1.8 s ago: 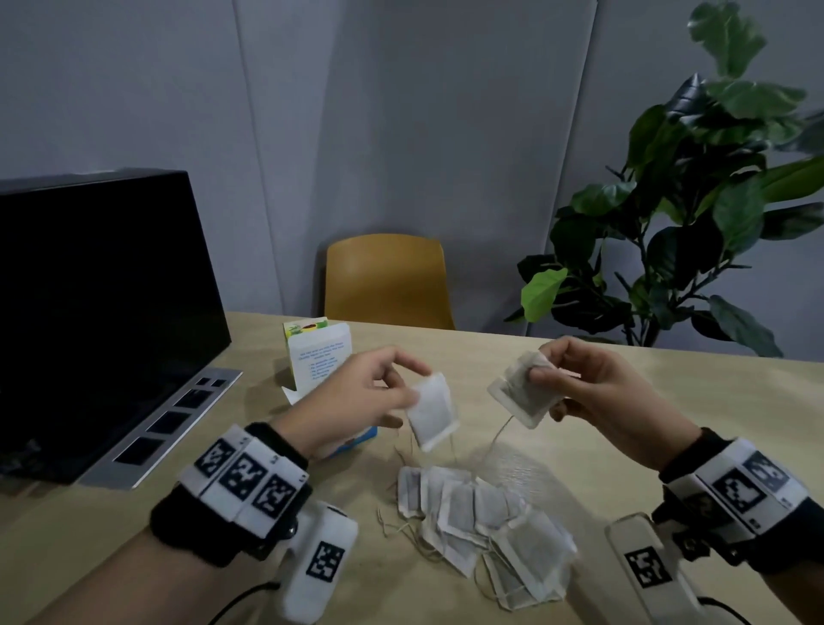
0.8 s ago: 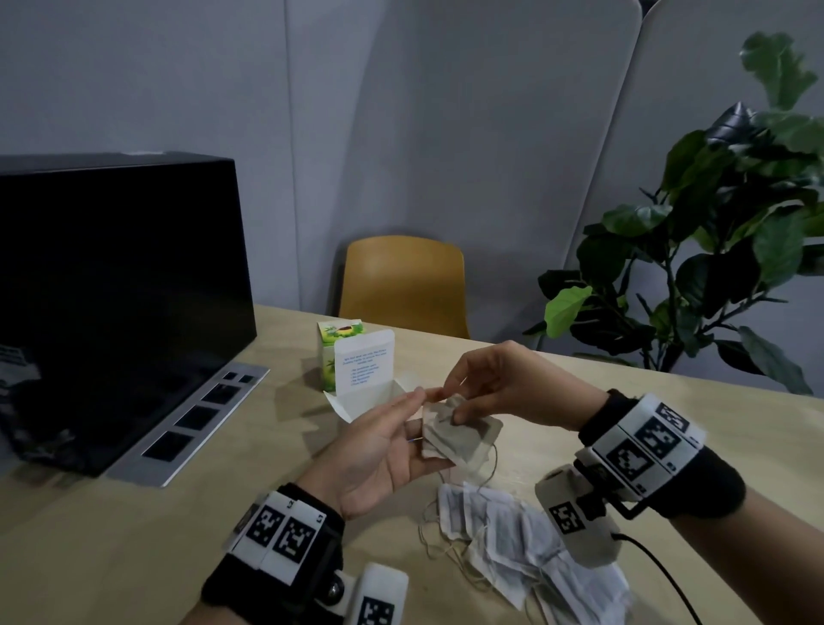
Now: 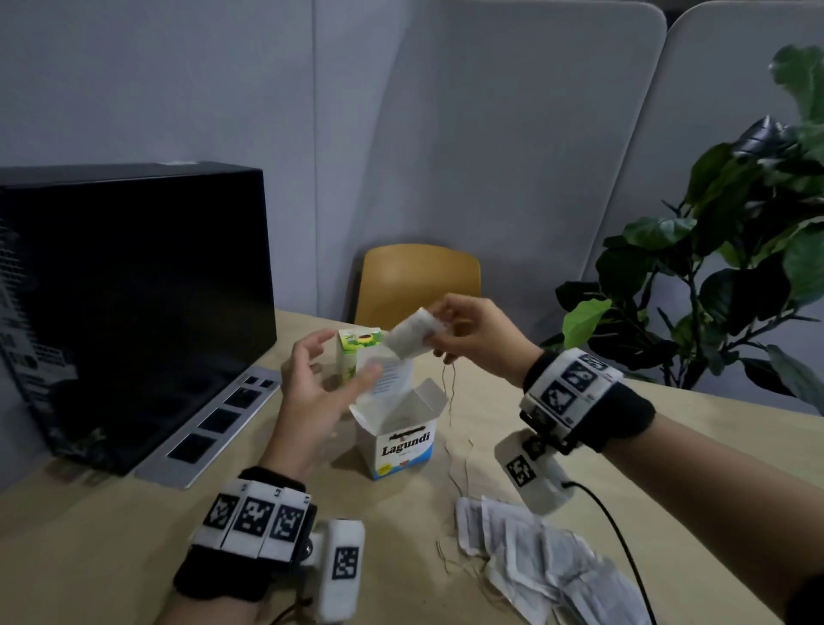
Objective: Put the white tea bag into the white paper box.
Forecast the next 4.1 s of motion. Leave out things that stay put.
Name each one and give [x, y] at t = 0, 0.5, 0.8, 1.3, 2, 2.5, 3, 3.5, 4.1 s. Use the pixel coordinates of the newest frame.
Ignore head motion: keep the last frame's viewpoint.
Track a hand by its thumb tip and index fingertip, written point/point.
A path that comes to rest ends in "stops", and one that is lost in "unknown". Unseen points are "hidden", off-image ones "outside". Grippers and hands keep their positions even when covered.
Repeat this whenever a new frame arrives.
white tea bag: [413, 334] [372, 314] [385, 372] hidden hidden hidden hidden hidden hidden
white tea bag: [416, 332] [373, 313] [386, 370] hidden hidden hidden hidden hidden hidden
white tea bag: [500, 522] [500, 522] [500, 522] [500, 522] [500, 522] [500, 522] [503, 424] [458, 445] [431, 421]
white tea bag: [564, 554] [564, 554] [564, 554] [564, 554] [564, 554] [563, 558] [593, 471] [484, 435] [434, 418]
left hand: [378, 368]/[337, 327] [389, 446]/[354, 359] [389, 448]/[361, 379] [387, 451]/[372, 398] [419, 381]/[397, 326] [505, 523]/[492, 498] [494, 412]/[491, 420] [465, 451]/[486, 419] [430, 418]/[440, 388]
right hand: [428, 340]/[426, 328] [379, 333]/[393, 314] [398, 371]/[399, 360] [411, 406]/[384, 410] [503, 413]/[490, 405] [542, 548]/[536, 524] [591, 455]/[597, 449] [506, 418]/[488, 393] [448, 406]/[457, 400]

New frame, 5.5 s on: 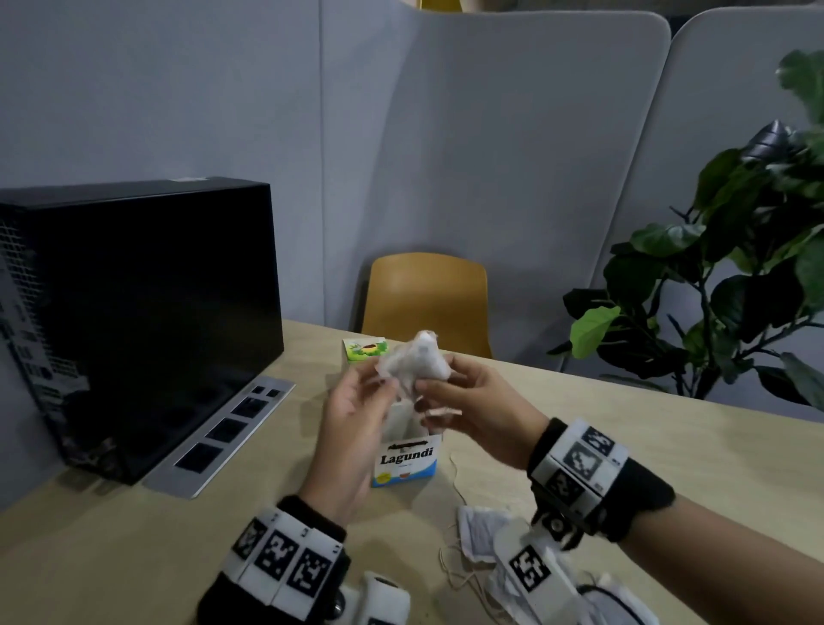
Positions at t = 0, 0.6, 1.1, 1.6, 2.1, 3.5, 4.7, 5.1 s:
white tea bag: [413, 365] hidden hidden hidden [426, 422] hidden hidden hidden
white tea bag: [417, 362] hidden hidden hidden [431, 421] hidden hidden hidden
white tea bag: [482, 532] [482, 532] [482, 532] [482, 532] [493, 535] [417, 428] [402, 421] hidden
white tea bag: [539, 572] [539, 572] [539, 572] [539, 572] [539, 575] [424, 423] [407, 419] hidden
left hand: [396, 382]/[394, 355] [393, 460]/[362, 353] [389, 461]/[376, 364] [394, 465]/[375, 360] [496, 519]/[504, 479] [425, 422]/[428, 393] [389, 467]/[379, 401] [386, 466]/[385, 409]
right hand: [416, 388]/[414, 376] [403, 417]/[376, 418] [416, 429]/[386, 436] [421, 422]/[389, 427] [529, 581]/[529, 537] [421, 413]/[429, 394] [397, 413]/[393, 410] [410, 430]/[370, 430]

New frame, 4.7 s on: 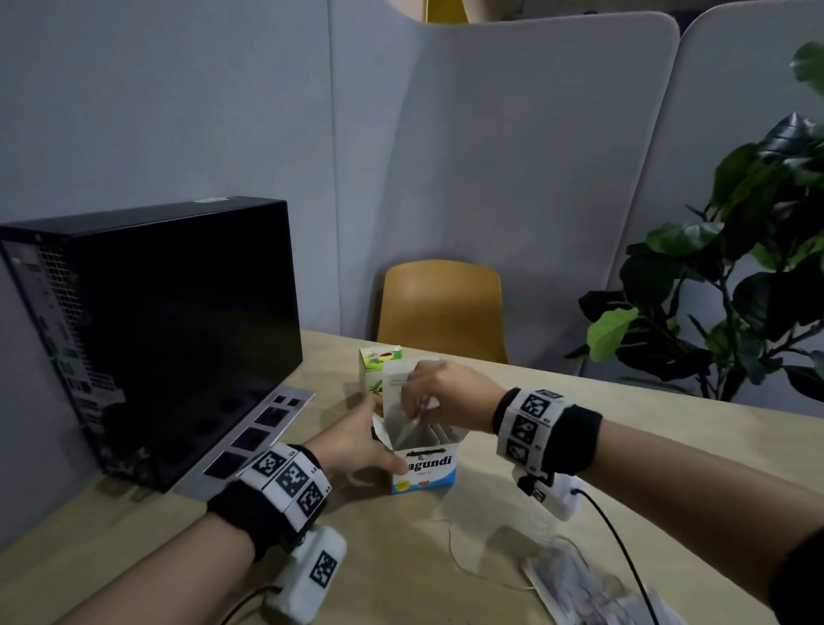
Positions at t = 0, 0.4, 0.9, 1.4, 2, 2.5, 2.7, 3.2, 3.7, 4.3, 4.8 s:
white tea bag: [561, 584] [561, 584] [561, 584] [584, 593] [559, 536] [518, 510] [510, 513] [534, 489] [463, 367] [421, 380] hidden
white tea bag: outside outside outside outside [683, 611] outside outside [527, 480] [459, 362] [424, 379] hidden
left hand: [408, 473]/[397, 409] [405, 473]/[403, 416] [410, 471]/[398, 401] [577, 547]/[570, 500] [558, 539]/[555, 490] [506, 484]/[529, 481] [498, 477]/[522, 476] [515, 491]/[521, 439] [421, 383]/[396, 345] [406, 471]/[389, 387] [401, 469]/[397, 404]
right hand: [415, 420]/[410, 417] [427, 436]/[389, 437] [458, 419]/[410, 428] outside/[620, 583] [672, 585]/[669, 557] outside/[623, 576] [646, 599]/[652, 580] [502, 467]/[503, 431] [457, 364]/[461, 353] [431, 377]/[430, 366] [412, 434]/[405, 432]

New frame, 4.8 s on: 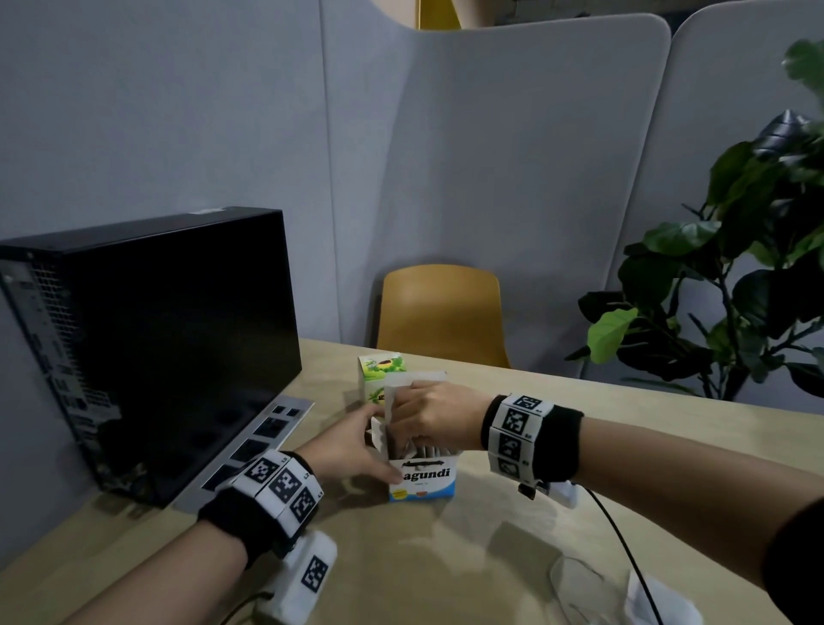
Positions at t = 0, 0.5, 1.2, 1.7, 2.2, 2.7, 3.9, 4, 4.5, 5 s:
white and blue Lagundi tea box: [422, 468] [422, 468] [422, 468] [422, 468] [422, 468] [422, 468] [422, 468] [422, 468] [427, 459] [426, 449]
white tea bag: outside outside outside outside outside [525, 452] [441, 344] [455, 355] [465, 347] [440, 369]
white tea bag: [661, 603] [661, 603] [661, 603] outside [683, 503] [536, 451] [445, 341] [459, 352] [471, 345] [445, 366]
left hand: [402, 479]/[397, 412] [399, 482]/[394, 414] [417, 415]/[390, 353] outside/[618, 598] [629, 600]/[610, 598] [502, 436]/[515, 437] [413, 472]/[388, 386] [410, 467]/[391, 378] [415, 446]/[405, 417] [406, 457]/[391, 417]
right hand: [412, 443]/[405, 441] [419, 447]/[383, 450] [529, 414]/[506, 408] outside/[640, 572] [661, 500]/[670, 483] [525, 434]/[533, 437] [447, 348]/[451, 334] [459, 359]/[461, 348] [470, 351]/[476, 343] [445, 367]/[447, 360]

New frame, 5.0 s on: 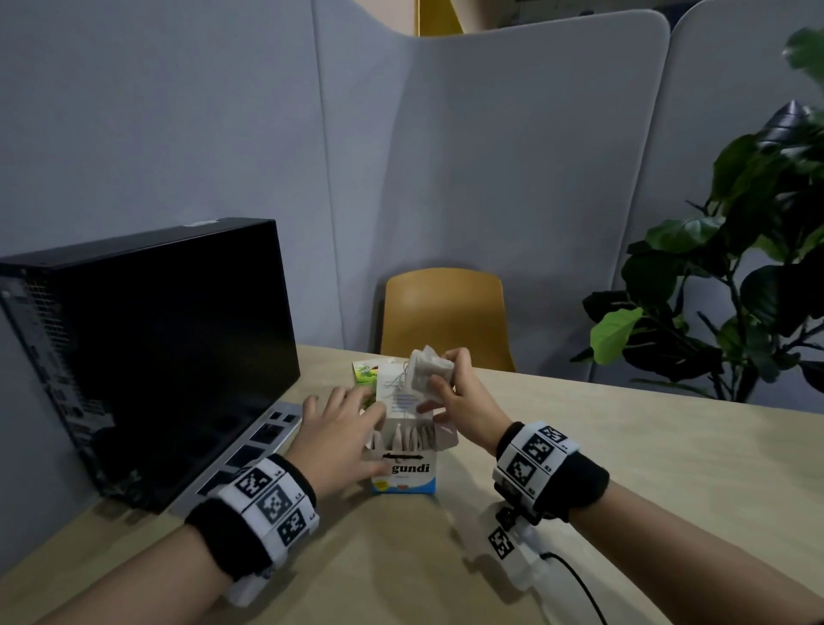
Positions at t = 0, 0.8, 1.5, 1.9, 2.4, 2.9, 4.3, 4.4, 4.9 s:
white and blue Lagundi tea box: [407, 455] [410, 455] [415, 452] [415, 453] [413, 454] [409, 456] [392, 458] stops
white tea bag: [429, 374] [433, 386] [402, 324] [403, 347] [415, 372] [385, 398] hidden hidden hidden
white tea bag: [431, 371] [436, 385] [405, 323] [405, 346] [417, 369] [387, 395] hidden hidden hidden
left hand: [395, 463]/[381, 423] [409, 451]/[407, 430] [399, 455]/[408, 433] [399, 456]/[410, 429] [397, 457]/[411, 432] [390, 456]/[413, 435] [370, 433]/[395, 405] [367, 435]/[394, 405] [379, 432]/[382, 424]
right hand: [433, 372]/[435, 364] [437, 383]/[442, 378] [407, 327]/[416, 318] [406, 346]/[417, 338] [420, 370]/[424, 359] [389, 402]/[380, 396] [403, 416]/[393, 418] [396, 419]/[387, 418] [385, 435]/[378, 417]

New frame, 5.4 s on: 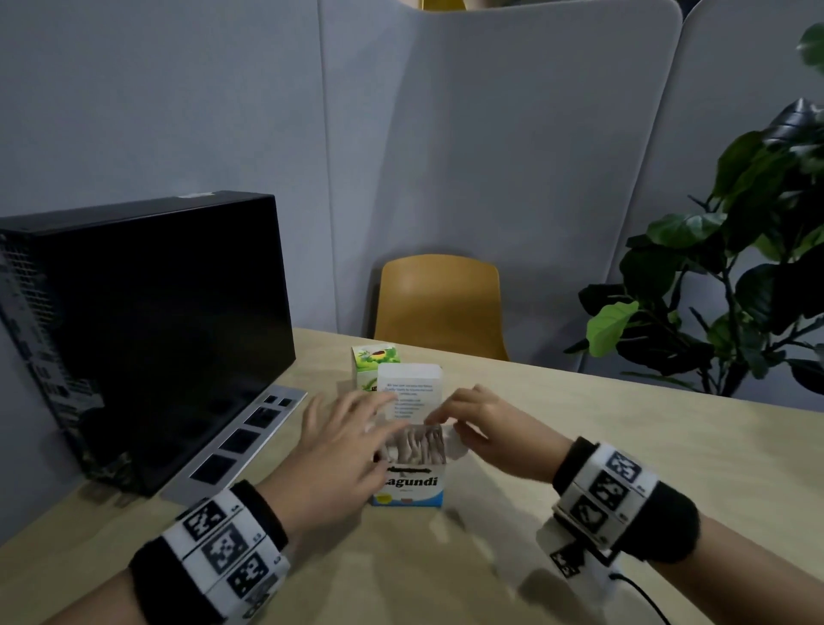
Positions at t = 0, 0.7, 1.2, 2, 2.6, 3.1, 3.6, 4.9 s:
white and blue Lagundi tea box: [411, 466] [409, 465] [408, 465] [418, 471] [421, 473] [424, 477] [427, 479] [503, 411]
left hand: [395, 456]/[412, 410] [367, 418]/[359, 403] [396, 453]/[382, 386] [390, 407]/[402, 415] [391, 413]/[403, 421] [420, 466]/[423, 415] [416, 457]/[421, 415] [385, 390]/[396, 347]
right hand: [453, 422]/[424, 417] [473, 415]/[461, 415] [419, 446]/[416, 404] [437, 466]/[436, 459] [447, 421]/[464, 401] [438, 422]/[414, 409] [431, 457]/[409, 423] [512, 412]/[498, 375]

